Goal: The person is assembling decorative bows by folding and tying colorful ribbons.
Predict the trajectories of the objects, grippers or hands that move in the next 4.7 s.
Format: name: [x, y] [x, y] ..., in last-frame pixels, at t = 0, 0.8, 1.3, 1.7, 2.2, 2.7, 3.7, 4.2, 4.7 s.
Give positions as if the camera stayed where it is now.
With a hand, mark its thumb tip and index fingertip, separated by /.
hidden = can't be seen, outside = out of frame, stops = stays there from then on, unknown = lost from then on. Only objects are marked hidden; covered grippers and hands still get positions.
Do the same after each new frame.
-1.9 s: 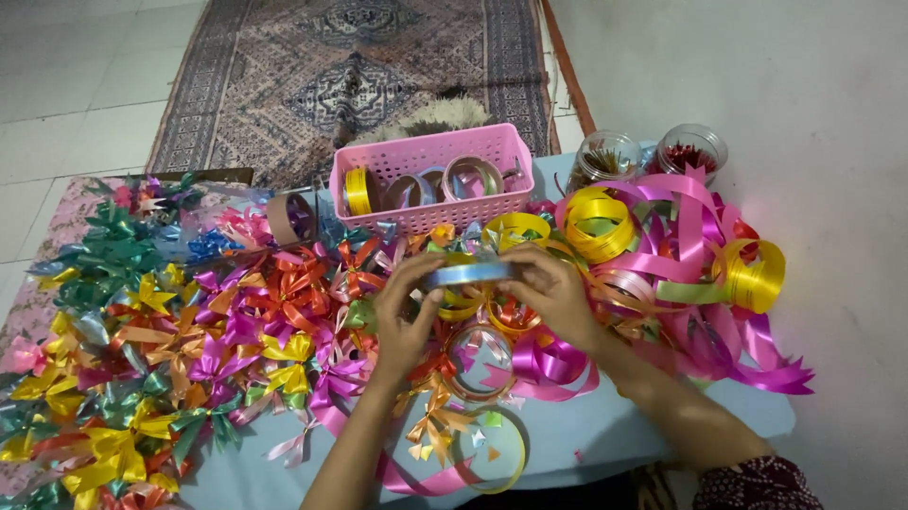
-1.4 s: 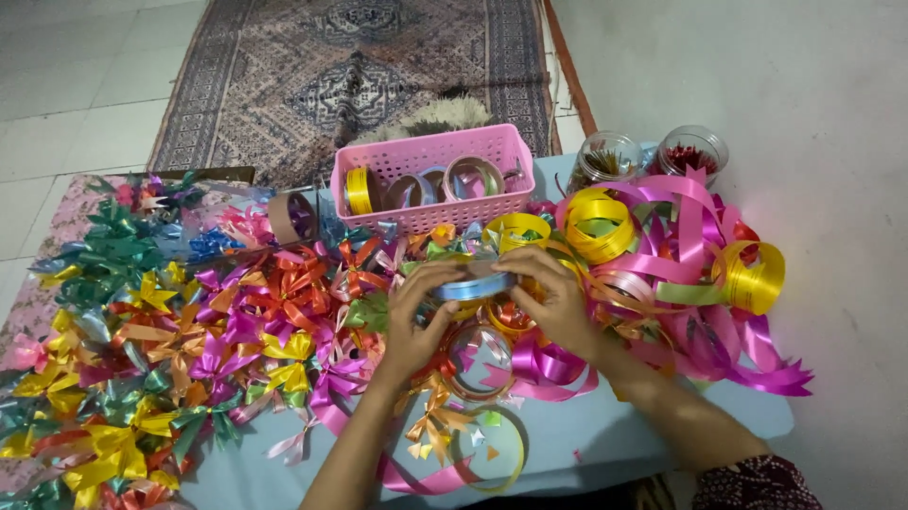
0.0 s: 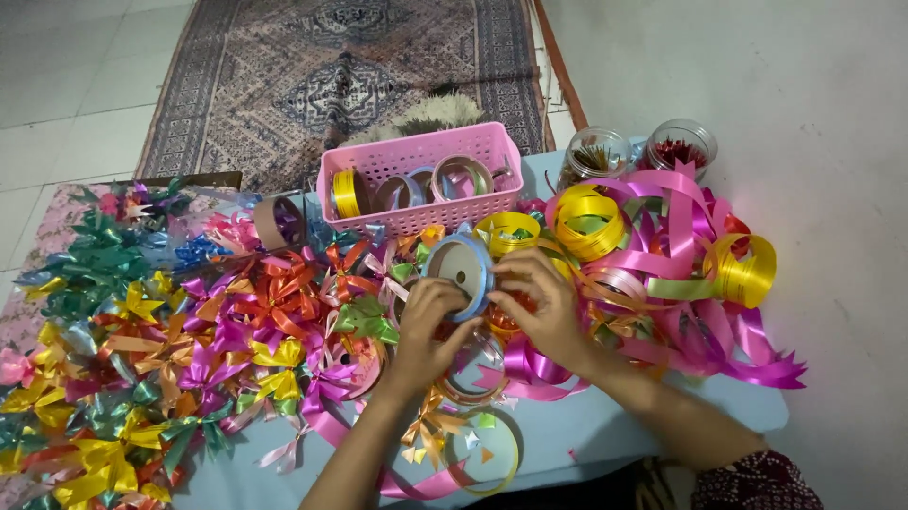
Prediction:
right hand: [489, 290]/[490, 264] [485, 299]/[476, 269] [492, 297]/[483, 291] [495, 297]/[488, 294] [498, 290]/[493, 283] [502, 297]/[487, 292] [496, 284]/[491, 282] [491, 291]/[488, 292] [480, 298]/[482, 298]

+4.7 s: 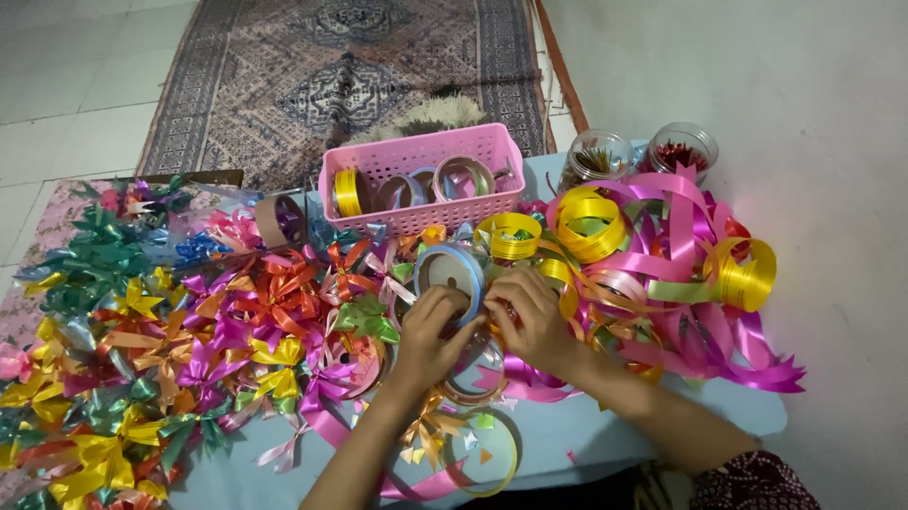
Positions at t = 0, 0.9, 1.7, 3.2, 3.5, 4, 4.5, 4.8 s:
light blue ribbon spool with pink label: [448, 283] [398, 263] [409, 268] [421, 257] [415, 256] [419, 254] [425, 256] [427, 256]
left hand: [486, 315]/[472, 310] [434, 282]/[409, 284] [443, 289]/[420, 287] [438, 292]/[421, 278] [432, 291]/[416, 277] [425, 290]/[412, 272] stops
right hand: [485, 297]/[487, 297] [466, 344]/[495, 337] [479, 322]/[474, 320] [466, 436]/[446, 413] [462, 449]/[460, 445] [467, 421]/[461, 412] [511, 323]/[504, 322] [561, 308]/[558, 307]

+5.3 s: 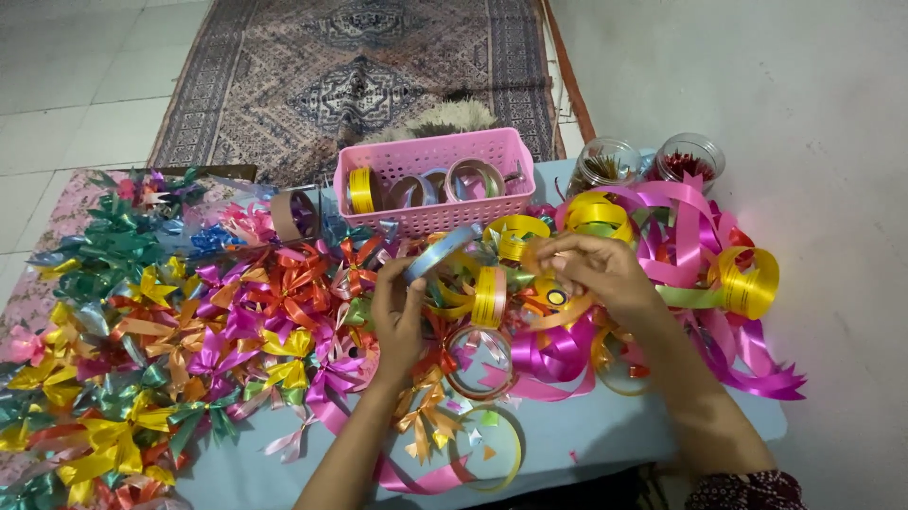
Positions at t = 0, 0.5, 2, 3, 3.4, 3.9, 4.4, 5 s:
light blue ribbon spool with pink label: [441, 256] [464, 303] [468, 318] [485, 343] [486, 342] [472, 336] [485, 338] [485, 338]
peach-orange ribbon strip: [492, 293] [520, 253] [495, 267] [496, 279] [496, 277] [482, 264] [462, 221] [470, 245]
left hand: [422, 278]/[419, 262] [429, 292]/[444, 275] [452, 294]/[468, 278] [488, 308]/[491, 308] [500, 312]/[492, 315] [458, 287]/[454, 301] [454, 233]/[433, 222] [466, 221]/[462, 217]
right hand: [557, 264]/[541, 252] [530, 282]/[509, 278] [499, 320]/[500, 296] [491, 314]/[496, 282] [494, 307]/[500, 277] [501, 301]/[498, 294] [490, 257]/[482, 246] [490, 261]/[480, 257]

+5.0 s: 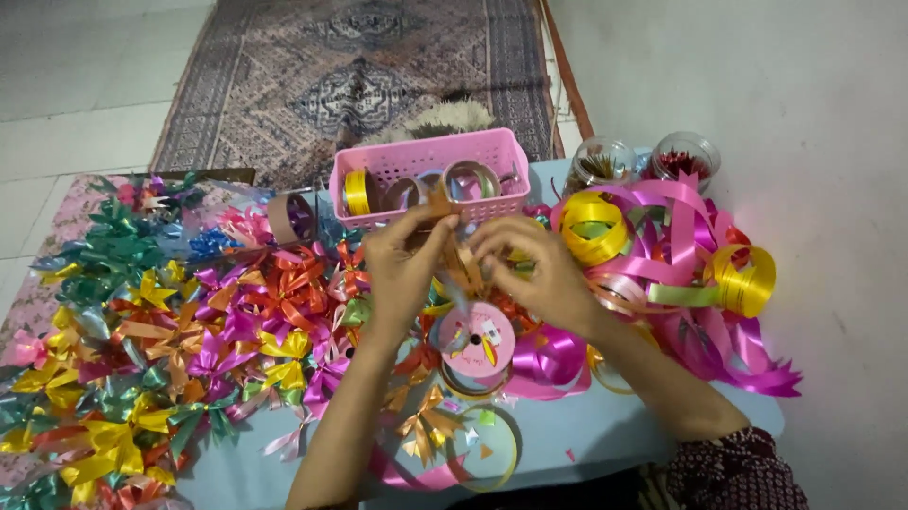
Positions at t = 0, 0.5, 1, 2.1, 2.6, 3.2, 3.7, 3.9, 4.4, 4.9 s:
peach-orange ribbon strip: [453, 244] [503, 250] [488, 256] [491, 263] [481, 238] [477, 231] [506, 253] stops
left hand: [459, 221]/[455, 217] [495, 260]/[504, 247] [503, 270]/[495, 232] [503, 263]/[510, 258] [497, 262]/[511, 259] [496, 262]/[507, 262] [500, 259]/[505, 255] [500, 258]/[507, 259] stops
right hand: [483, 260]/[474, 256] [515, 237]/[518, 195] [523, 253]/[517, 238] [524, 257]/[518, 244] [522, 261]/[516, 245] [528, 262]/[520, 252] [528, 261]/[520, 251] [527, 259]/[521, 250] [524, 256]/[519, 249] [521, 252]/[517, 246]

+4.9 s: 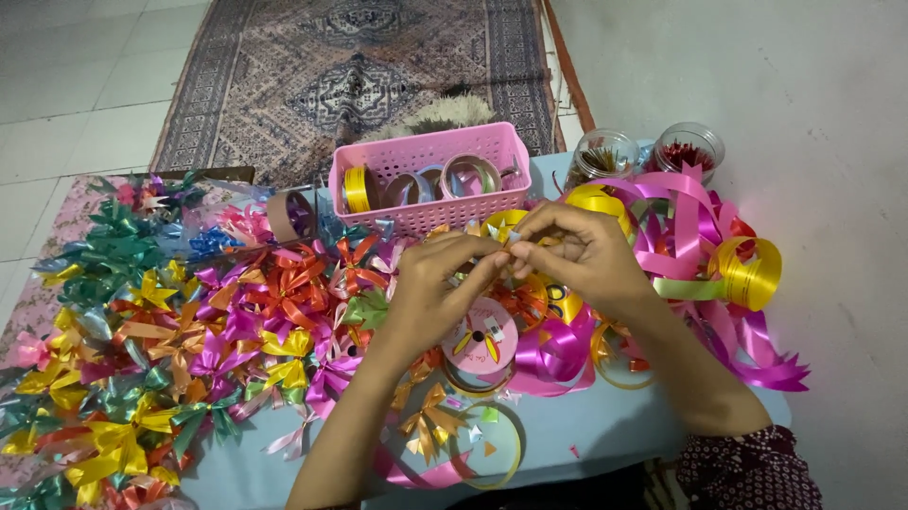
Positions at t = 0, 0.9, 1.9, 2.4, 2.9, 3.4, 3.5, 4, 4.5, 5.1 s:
peach-orange ribbon strip: [508, 255] [523, 239] [601, 184] [621, 183] [613, 178] [496, 218] [491, 220] [478, 232] [468, 224] [481, 222]
small yellow ribbon coil: [566, 300] [566, 300] [566, 300] [566, 300] [566, 300] [566, 300] [566, 300] [566, 300] [566, 300] [518, 281]
left hand: [501, 256]/[510, 257] [513, 271]/[520, 263] [501, 279]/[518, 266] [487, 285]/[516, 276] [484, 286]/[512, 280] [464, 274]/[484, 263] [461, 276]/[479, 266] [459, 287]/[477, 278] [453, 268]/[473, 255] [472, 276]/[488, 251]
right hand: [520, 248]/[516, 242] [541, 213]/[541, 207] [687, 111]/[694, 104] [737, 91]/[744, 89] [739, 89]/[744, 89] [637, 149]/[658, 82] [613, 161]/[648, 85] [561, 307]/[544, 299] [557, 320]/[534, 278] [561, 292]/[530, 250]

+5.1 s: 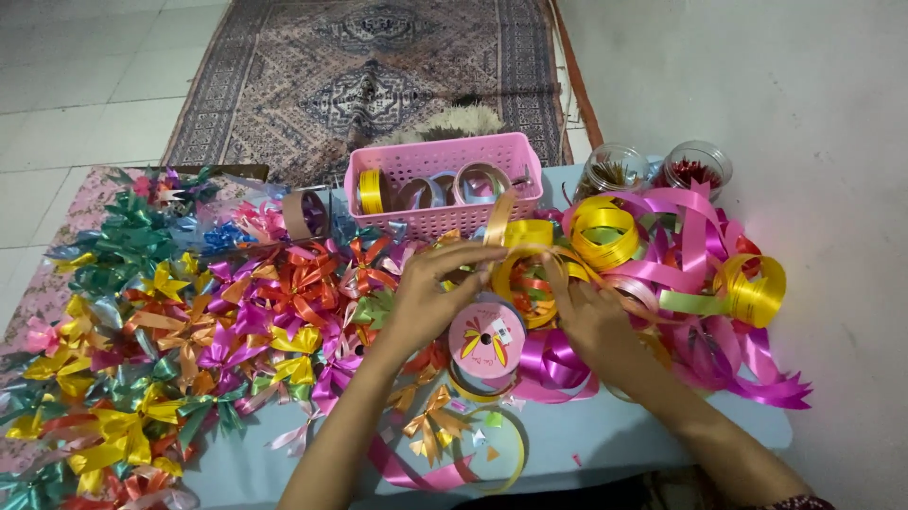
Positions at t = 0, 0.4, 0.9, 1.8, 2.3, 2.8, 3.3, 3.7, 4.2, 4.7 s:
peach-orange ribbon strip: [498, 222] [476, 226] [483, 230] [501, 240] [508, 241] [505, 243] [520, 247] [551, 210] [524, 220] [516, 251]
small orange-handled scissors: hidden [575, 285] [570, 309] [542, 326] [541, 325] [543, 323] [562, 323] stops
light blue ribbon strip: hidden hidden hidden hidden hidden hidden [498, 309] [517, 279] [501, 269] [491, 261]
small yellow ribbon coil: [546, 276] [523, 290] [502, 305] [510, 317] stops
left hand: [486, 275]/[504, 251] [469, 286]/[481, 261] [475, 293]/[485, 269] [481, 317]/[501, 285] [487, 319]/[509, 287] [484, 317]/[506, 286] [491, 320]/[520, 295] [498, 324]/[525, 303] [489, 324]/[495, 271] [476, 317]/[476, 261]
right hand: [570, 297]/[542, 253] [593, 291]/[576, 264] [606, 345]/[583, 303] [566, 345]/[536, 322] [566, 340]/[535, 321] [570, 332]/[541, 318] [548, 303]/[538, 296] [538, 232]/[549, 205] [513, 275]/[519, 259] [517, 276]/[525, 278]

